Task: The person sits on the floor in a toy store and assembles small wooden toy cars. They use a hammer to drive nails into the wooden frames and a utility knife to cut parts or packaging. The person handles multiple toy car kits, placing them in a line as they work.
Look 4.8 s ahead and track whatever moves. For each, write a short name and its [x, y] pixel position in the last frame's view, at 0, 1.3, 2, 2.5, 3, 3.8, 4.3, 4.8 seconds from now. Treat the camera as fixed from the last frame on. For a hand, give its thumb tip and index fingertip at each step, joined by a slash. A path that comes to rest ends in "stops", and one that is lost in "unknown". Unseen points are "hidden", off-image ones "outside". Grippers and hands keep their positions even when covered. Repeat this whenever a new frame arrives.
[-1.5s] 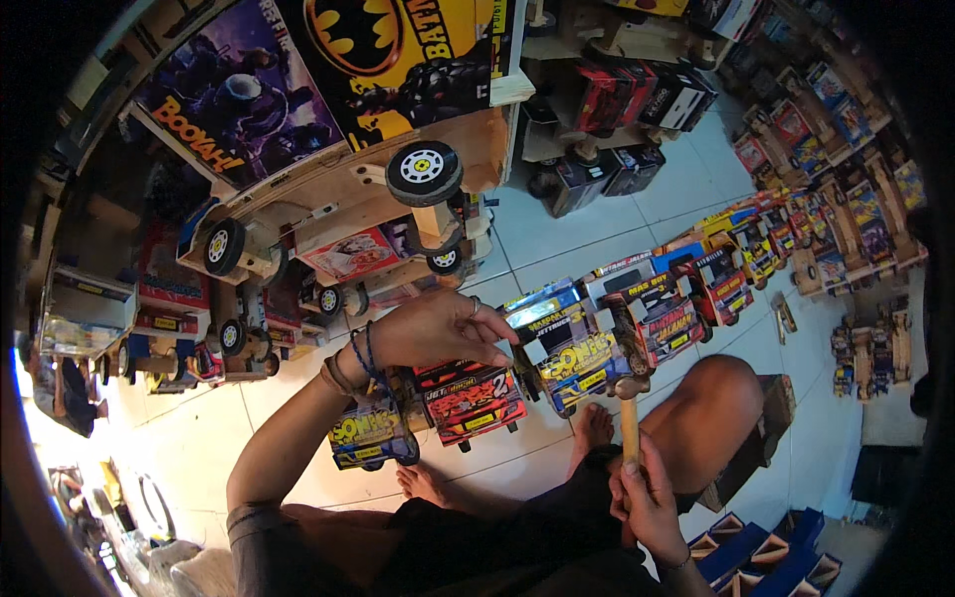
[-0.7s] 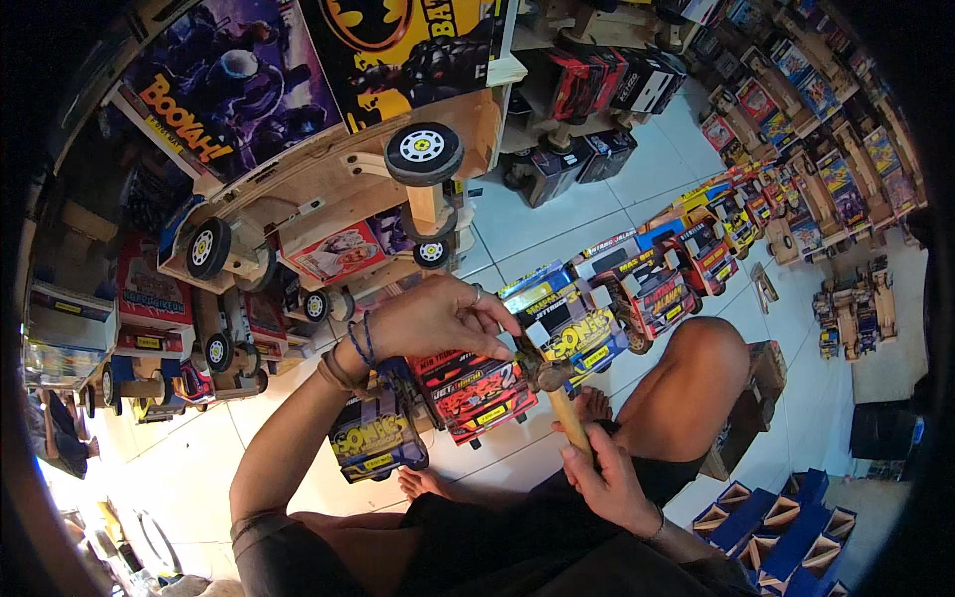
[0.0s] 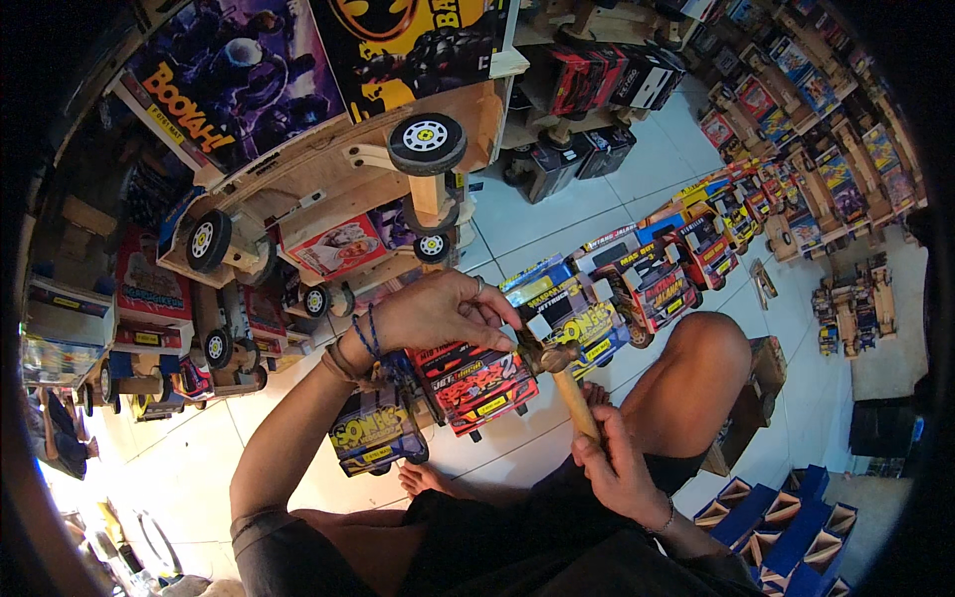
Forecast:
wooden-handled hammer: [576, 406] [568, 381] [553, 382] [567, 373] [562, 370] [522, 345] [793, 353] [783, 403]
left hand: [511, 347]/[517, 328] [502, 341]/[517, 324] [506, 343]/[520, 327] [505, 337]/[517, 319] [500, 339]/[517, 319] [491, 332]/[497, 317] [477, 321]/[486, 297] [452, 287]/[462, 269]
right hand: [577, 439]/[579, 413] [596, 429]/[592, 381] [601, 434]/[572, 385] [600, 425]/[584, 374] [595, 425]/[575, 373] [516, 393]/[541, 357] [762, 376]/[774, 360] [767, 389]/[768, 396]

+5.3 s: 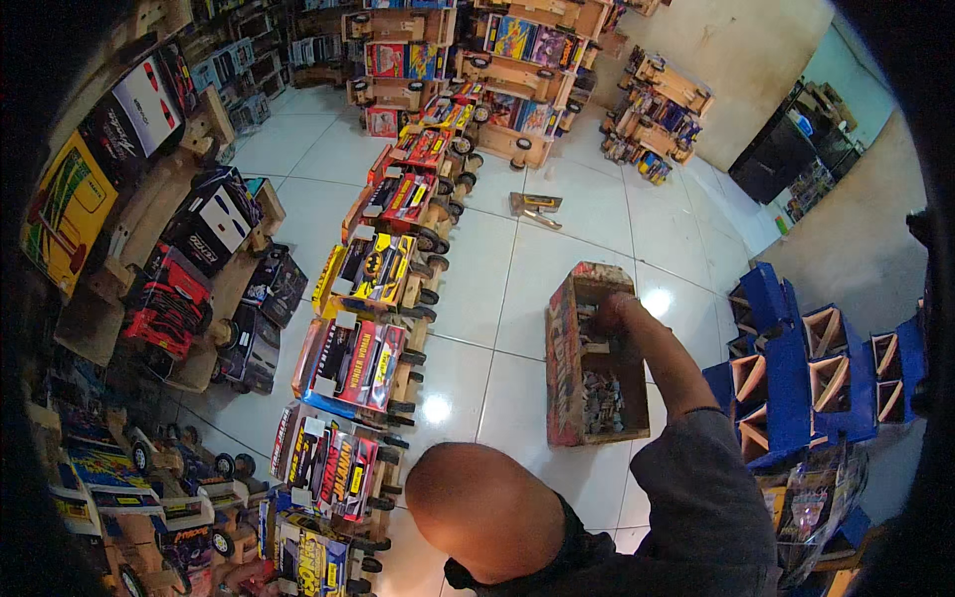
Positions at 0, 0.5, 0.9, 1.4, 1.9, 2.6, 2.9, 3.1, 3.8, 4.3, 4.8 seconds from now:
wooden-handled hammer: [609, 313] [624, 311] [635, 287] [349, 557] [432, 594] [470, 594] [464, 594] [462, 594] outside [340, 583] [329, 593]
small grey toy side mirror: hidden hidden [607, 293] outside outside outside stops
left hand: [266, 591]/[258, 569] [268, 595]/[262, 575] outside/[259, 578] outside/[267, 573] outside/[233, 595] outside outside stops
right hand: [596, 332]/[604, 329] [609, 317]/[613, 313] [617, 313]/[610, 307] outside outside outside outside outside outside/[452, 594] outside/[339, 576] outside/[334, 582]

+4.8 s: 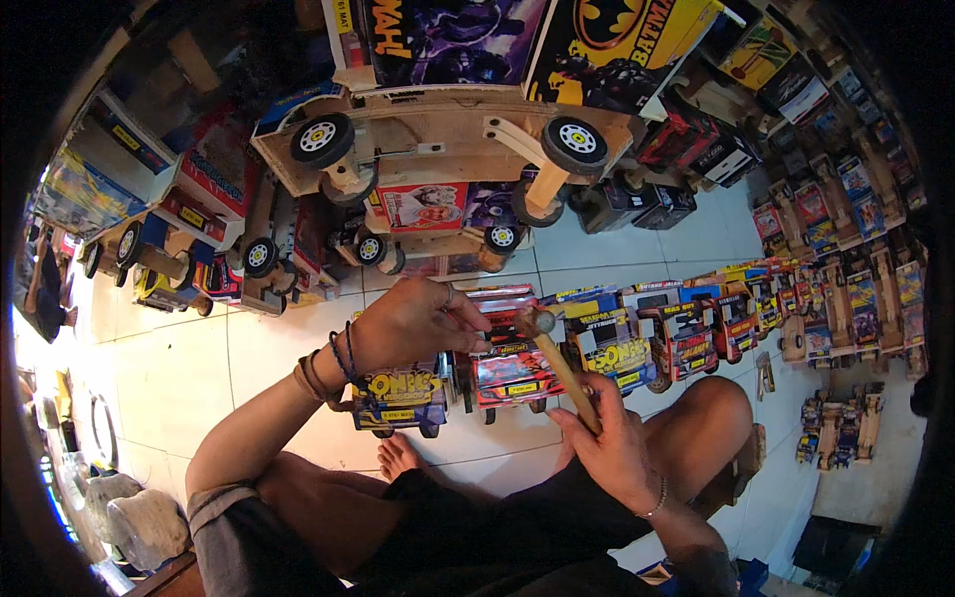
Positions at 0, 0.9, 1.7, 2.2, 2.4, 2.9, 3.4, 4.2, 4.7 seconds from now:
wooden-handled hammer: [567, 379] [560, 355] [571, 365] [582, 397] [574, 386] [573, 386] [623, 363] [556, 394] [563, 387]
right hand: [557, 414]/[580, 378] [539, 397]/[568, 366] [568, 408]/[586, 370] [581, 429]/[595, 394] [567, 426]/[582, 394] [574, 426]/[586, 394] [617, 430]/[619, 378] [589, 454]/[587, 402] [586, 449]/[589, 394]

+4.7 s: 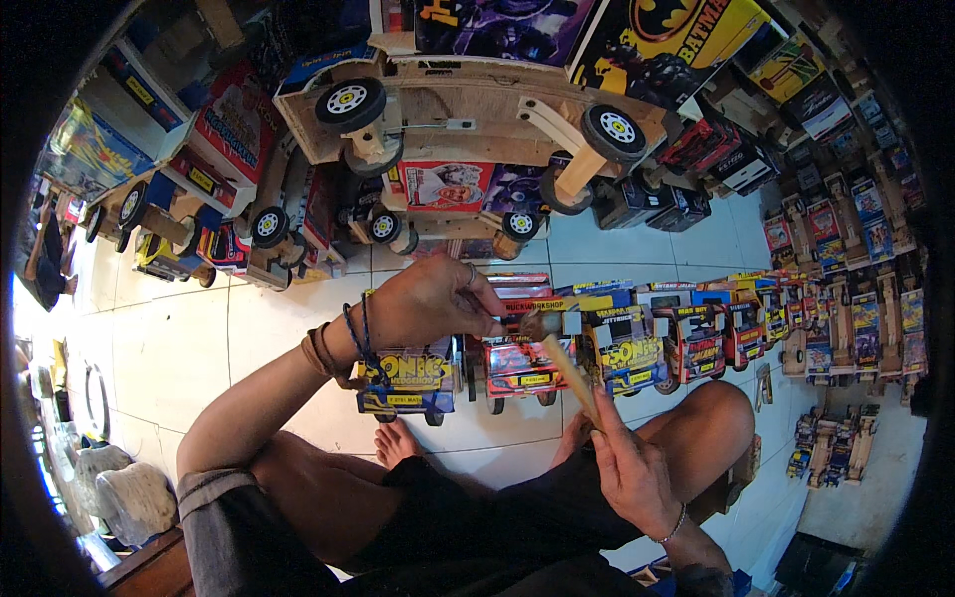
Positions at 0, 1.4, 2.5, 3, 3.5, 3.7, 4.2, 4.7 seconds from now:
wooden-handled hammer: [575, 381] [699, 523] [695, 512] [682, 535] [666, 532] [672, 518] [689, 513] [772, 447]
left hand: [498, 330]/[496, 316] [442, 254]/[438, 258] [440, 271]/[437, 272] [461, 287]/[459, 280] [469, 290]/[468, 284] [486, 298]/[493, 286] [470, 294]/[479, 282] [669, 434]/[687, 384]
right hand: [592, 446]/[600, 389] [693, 522]/[682, 534] [683, 502]/[681, 505] [688, 511]/[681, 515] [679, 503]/[671, 511] [668, 509]/[670, 511] [679, 504]/[682, 509] [774, 425]/[751, 431]

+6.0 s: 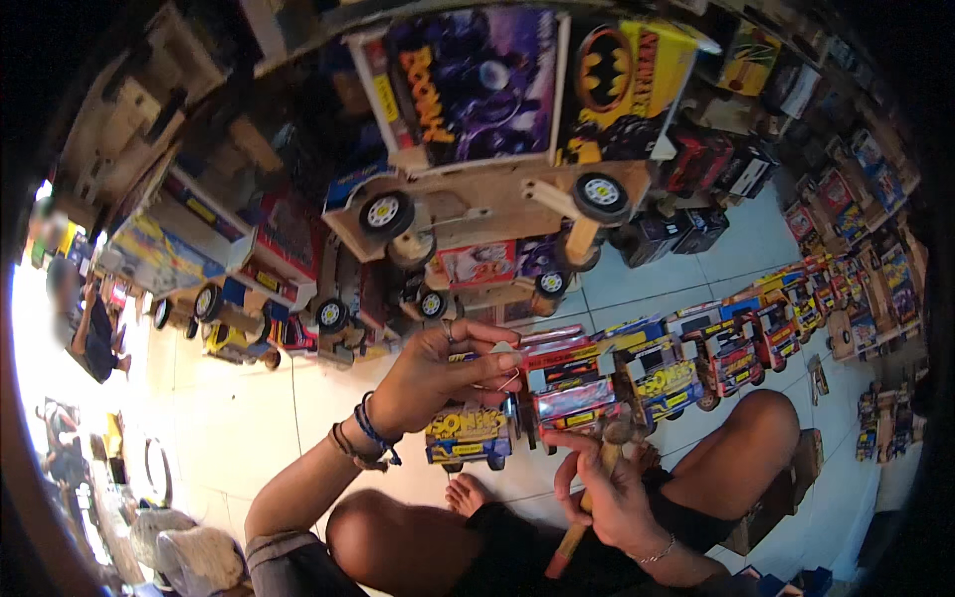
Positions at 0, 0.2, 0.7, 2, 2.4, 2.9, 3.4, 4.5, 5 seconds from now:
wooden-handled hammer: [594, 485] [562, 528] [557, 528] [592, 477] [597, 472] [616, 450] [586, 415] [546, 418] [551, 431]
small grey toy side mirror: [504, 354] [489, 369] [492, 394] [504, 393] stops
left hand: [505, 360]/[509, 337] [490, 376]/[494, 357] [485, 383]/[493, 375] [505, 390]/[508, 378] stops
right hand: [587, 446]/[550, 438] [548, 507]/[519, 499] [527, 559]/[518, 528] [591, 508]/[588, 472] [598, 504]/[596, 465] [620, 483]/[619, 446] [608, 453]/[600, 403] [592, 457]/[556, 418] [584, 458]/[550, 425]

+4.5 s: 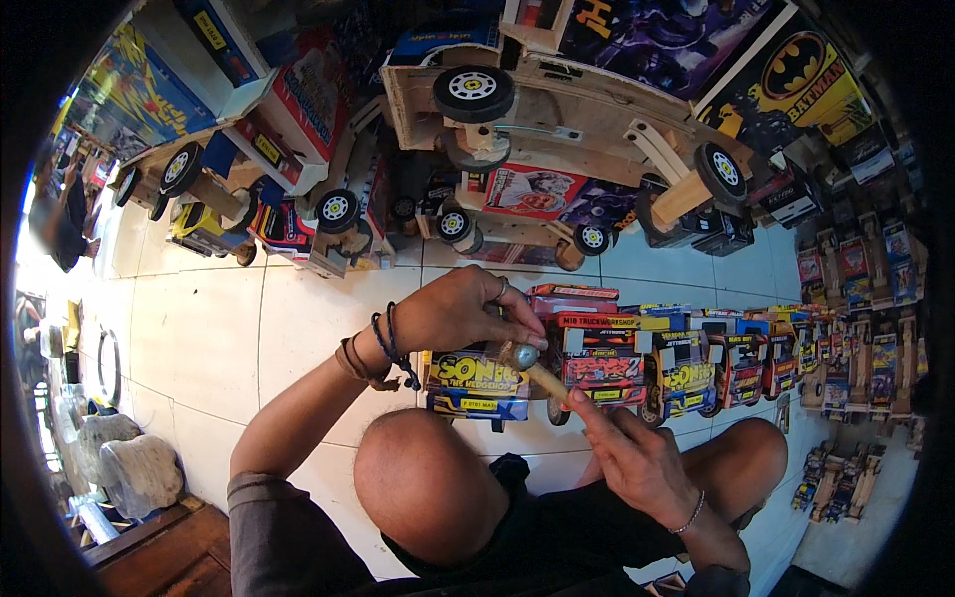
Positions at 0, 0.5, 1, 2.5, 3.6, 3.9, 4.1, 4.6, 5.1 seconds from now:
wooden-handled hammer: [561, 391] [570, 410] [556, 388] [732, 506] [714, 513] [735, 505] [751, 509] [762, 510] [816, 422]
left hand: [534, 348]/[535, 334] [536, 350]/[537, 336] [532, 349]/[536, 334] [454, 286]/[449, 275] [418, 282]/[418, 264] [408, 274]/[411, 261] [424, 275]/[430, 261] [421, 284]/[428, 276] [683, 407]/[708, 360]
right hand: [597, 444]/[576, 395] [592, 444]/[580, 405] [592, 439]/[567, 392] [726, 497]/[723, 503] [710, 496]/[712, 497] [724, 505]/[727, 507] [743, 499]/[739, 506] [760, 497]/[752, 504] [805, 426]/[791, 397]

